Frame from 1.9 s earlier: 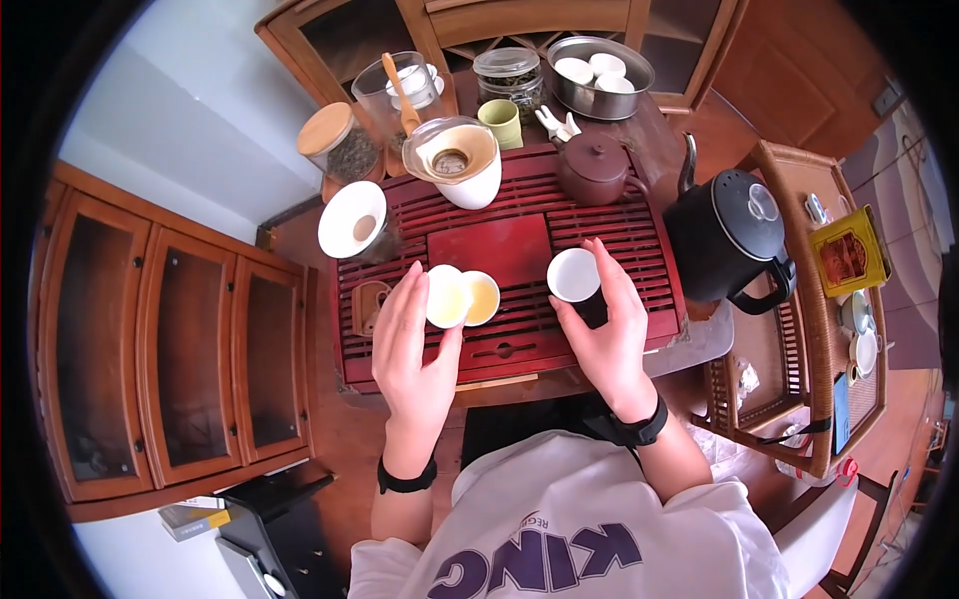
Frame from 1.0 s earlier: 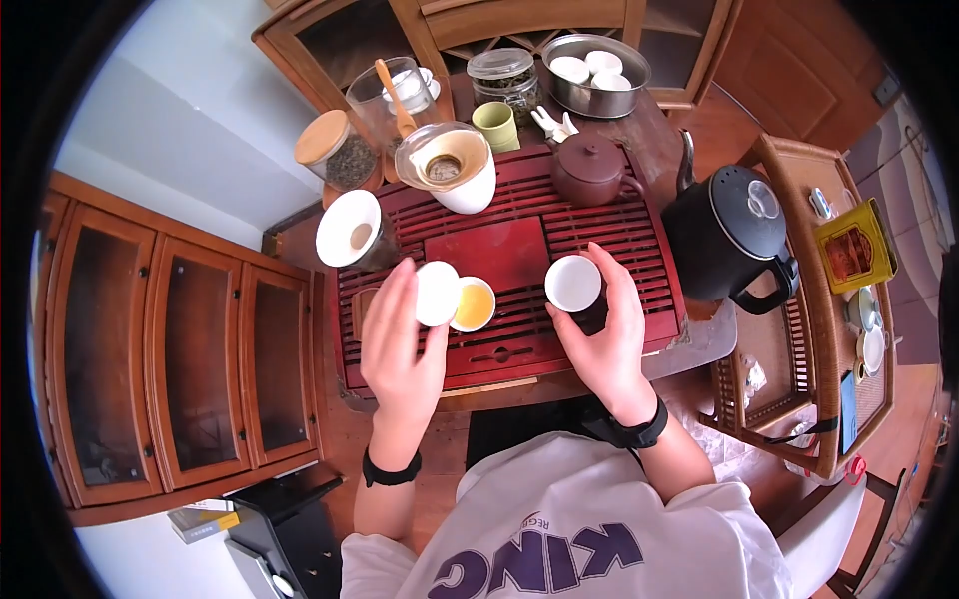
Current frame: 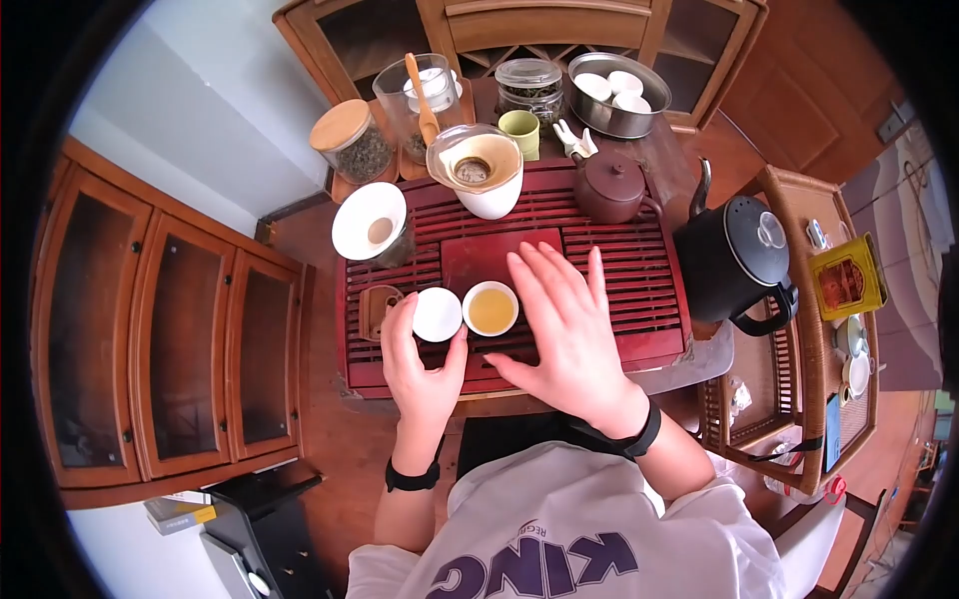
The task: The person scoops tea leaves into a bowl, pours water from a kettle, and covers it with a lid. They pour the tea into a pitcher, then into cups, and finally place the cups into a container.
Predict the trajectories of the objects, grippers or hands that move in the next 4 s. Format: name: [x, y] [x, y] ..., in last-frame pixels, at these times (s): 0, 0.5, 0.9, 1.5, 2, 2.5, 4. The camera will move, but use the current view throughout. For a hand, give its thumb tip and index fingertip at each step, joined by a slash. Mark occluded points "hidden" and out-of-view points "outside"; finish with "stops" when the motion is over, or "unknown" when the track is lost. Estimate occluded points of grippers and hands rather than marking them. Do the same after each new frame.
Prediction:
small teacup with white interior: [490, 308] [486, 309] [488, 331] [577, 422] [600, 328] [598, 296] [598, 284]
right hand: [503, 353]/[516, 255] [488, 335]/[495, 267] [491, 354]/[492, 298] [547, 476]/[560, 360] [578, 369]/[597, 282] [576, 331]/[599, 257] [580, 314]/[610, 255]

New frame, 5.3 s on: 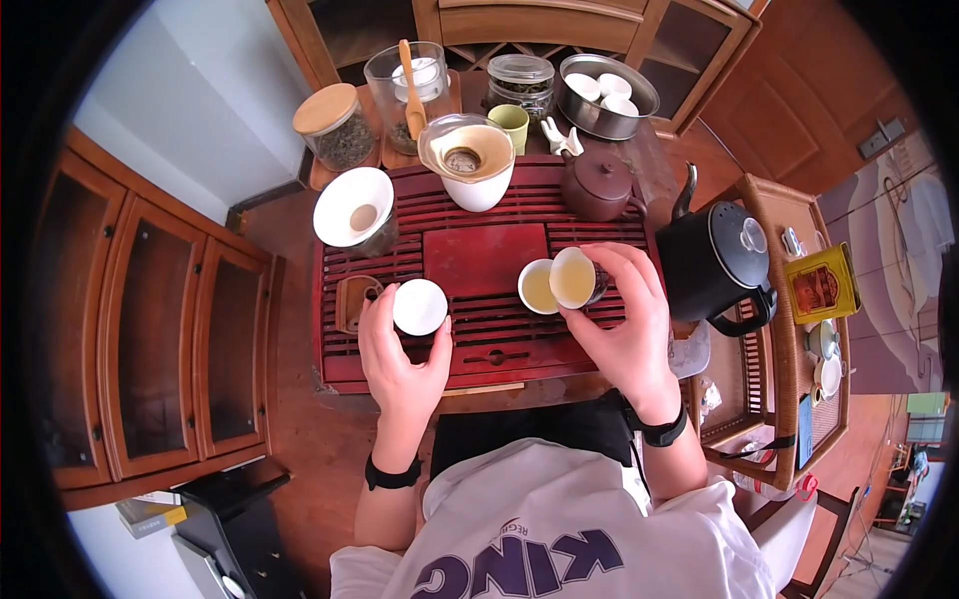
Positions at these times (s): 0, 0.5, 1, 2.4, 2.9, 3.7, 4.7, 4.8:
small teacup with white interior: [420, 310] [420, 309] [420, 309] hidden hidden [447, 321] stops
small teacup with white interior: [577, 279] [578, 278] [573, 279] [476, 270] [476, 263] [486, 259] stops
small teacup with white interior: [541, 286] [541, 286] [541, 286] hidden hidden [545, 287] [488, 302] [484, 304]
right hand: [575, 305]/[584, 249] [574, 305]/[585, 249] [583, 306]/[572, 257] [476, 301]/[480, 221] [478, 296]/[478, 234] [540, 323]/[560, 236] [496, 332]/[488, 266] [494, 335]/[482, 269]

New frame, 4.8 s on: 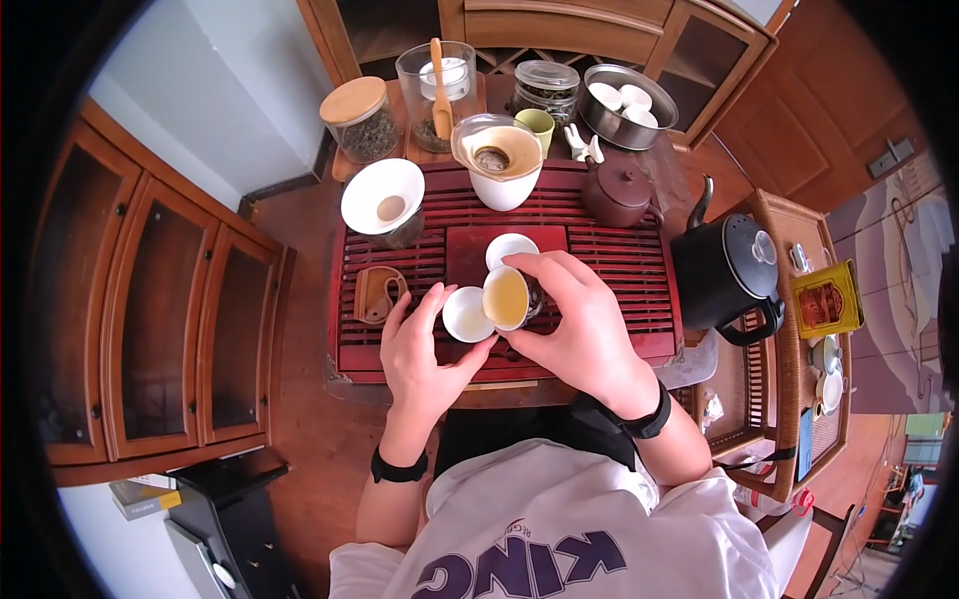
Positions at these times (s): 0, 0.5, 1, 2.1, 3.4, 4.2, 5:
small teacup with white interior: [468, 314] [470, 315] [470, 314] [483, 300] [538, 309] [532, 137] [515, 129]
small teacup with white interior: [511, 298] [494, 304] [577, 260] [576, 269] stops
left hand: [489, 335]/[439, 283] [489, 333]/[440, 282] [480, 332]/[437, 282] [499, 324]/[428, 255] [565, 344]/[478, 247] [503, 342]/[486, 302] [500, 336]/[487, 299]
right hand: [516, 330]/[510, 265] [509, 315]/[479, 272] [555, 282]/[582, 229] [550, 291]/[583, 223] [551, 361]/[535, 252] [533, 171]/[524, 104] [533, 153]/[510, 99]

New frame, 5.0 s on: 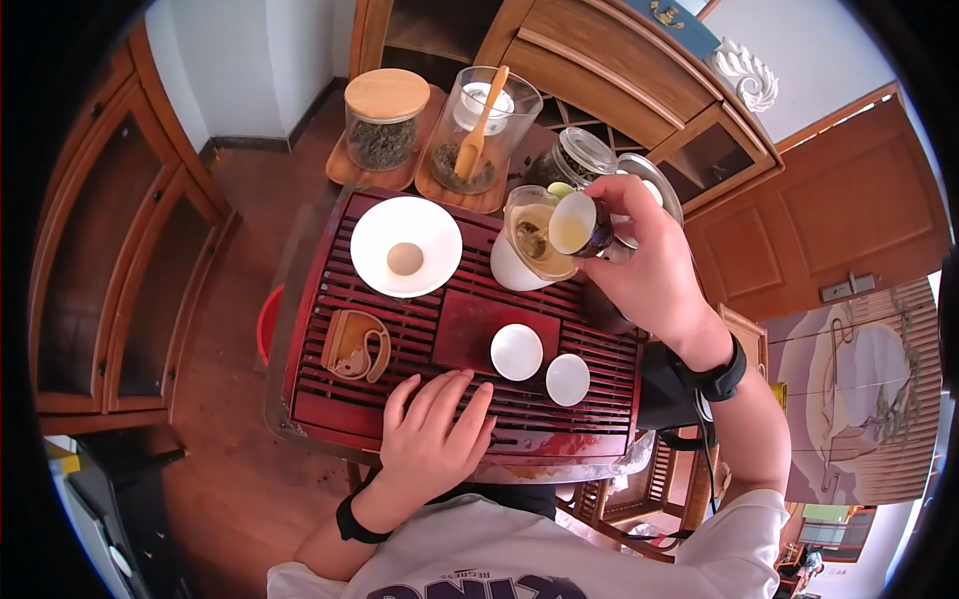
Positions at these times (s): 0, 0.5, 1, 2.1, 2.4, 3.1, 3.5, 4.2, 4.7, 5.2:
small teacup with white interior: [578, 226] [572, 238] [468, 387] stops
left hand: [482, 421]/[484, 387] [484, 420]/[479, 384] [487, 422]/[439, 413] [503, 421]/[457, 400] [496, 420]/[459, 392] [493, 418]/[465, 385] stops
right hand: [582, 257]/[588, 194] [598, 255]/[567, 224] [490, 419]/[455, 353] [520, 405]/[522, 328] [536, 293]/[579, 155] [520, 275]/[547, 182] [519, 282]/[553, 183] [514, 290]/[552, 184] [520, 283]/[543, 195] [546, 277]/[518, 161]

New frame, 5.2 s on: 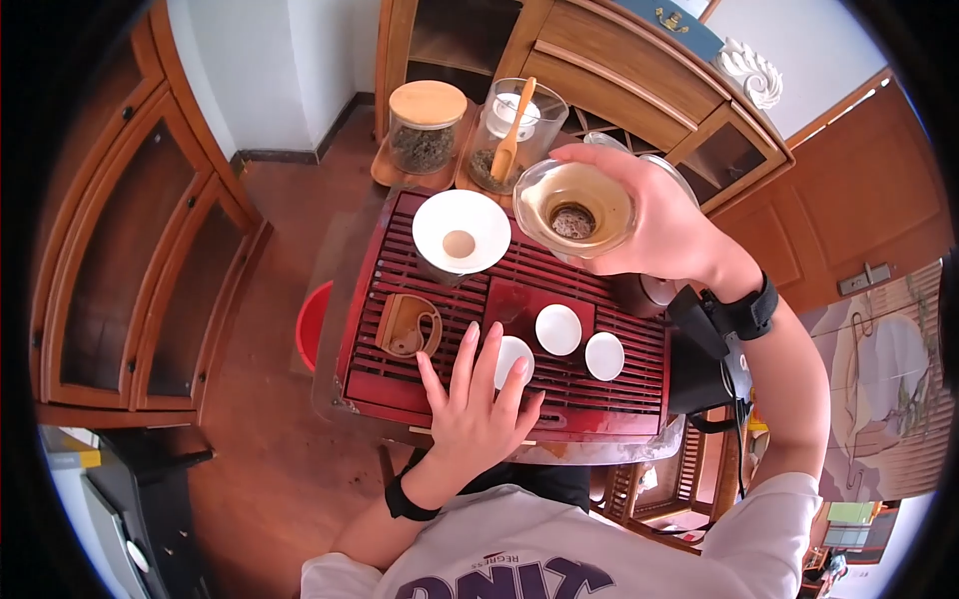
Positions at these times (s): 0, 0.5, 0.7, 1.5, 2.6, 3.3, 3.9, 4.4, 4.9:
white pitcher with tea strainer: [572, 213] [534, 223] [528, 225] [521, 210] [515, 200] [515, 205] [518, 193] [517, 200] [551, 185]
right hand: [584, 254]/[556, 157] [561, 256]/[507, 164] [557, 253]/[503, 170] [533, 238]/[500, 159] [530, 227]/[486, 149] [528, 235]/[484, 153] [525, 222]/[486, 139] [523, 234]/[491, 147] [546, 229]/[539, 135]

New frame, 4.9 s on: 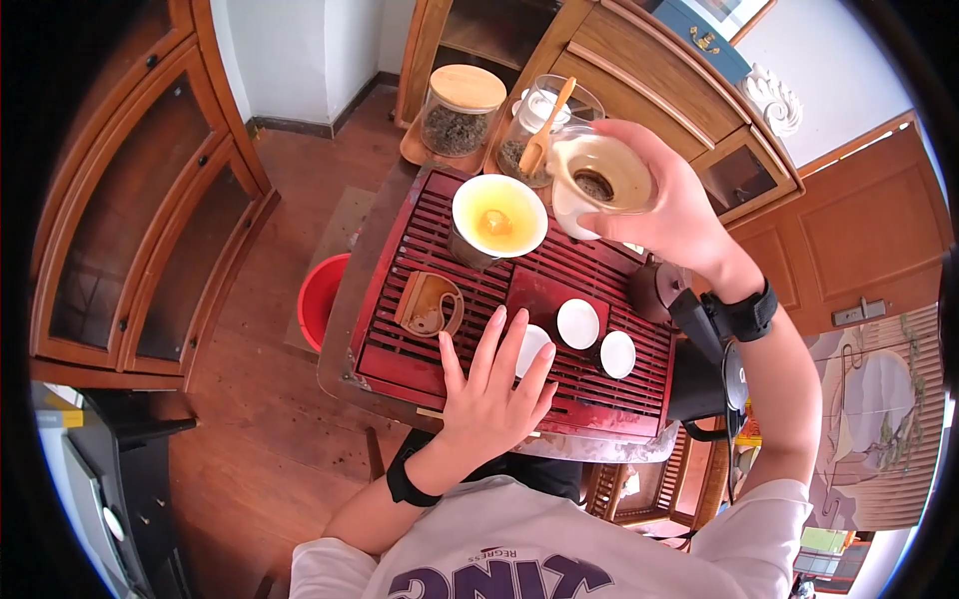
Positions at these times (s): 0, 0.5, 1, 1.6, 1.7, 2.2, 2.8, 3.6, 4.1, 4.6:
small teacup with white interior: [532, 349] [532, 349] [532, 349] [533, 353] [534, 354] [545, 341] [583, 314] [570, 301] stops
small teacup with white interior: [617, 355] [617, 355] [617, 355] [617, 353] [630, 339] [568, 317] [531, 313] stops
white pitcher with tea strainer: [598, 183] [592, 213] [592, 231] stops
steel pot holding white cups: hidden [678, 213] [678, 213] [678, 213] [678, 213] [678, 213] [678, 213] [669, 212] [674, 214] [746, 186]
left hand: [548, 386]/[548, 340] [546, 385]/[545, 337] [549, 381]/[546, 335] [535, 370]/[533, 321] [533, 369]/[532, 321] [553, 356]/[546, 293] [574, 348]/[611, 313] [532, 382]/[532, 312] [533, 372]/[525, 319] [531, 368]/[523, 315]
right hand: [587, 223]/[590, 134] [574, 238]/[595, 180] [574, 277]/[614, 184] [609, 376]/[626, 325] [619, 364]/[639, 315] [573, 356]/[613, 286] [659, 310]/[664, 257] [688, 252]/[684, 238] [685, 231]/[679, 220] [764, 223]/[754, 209]

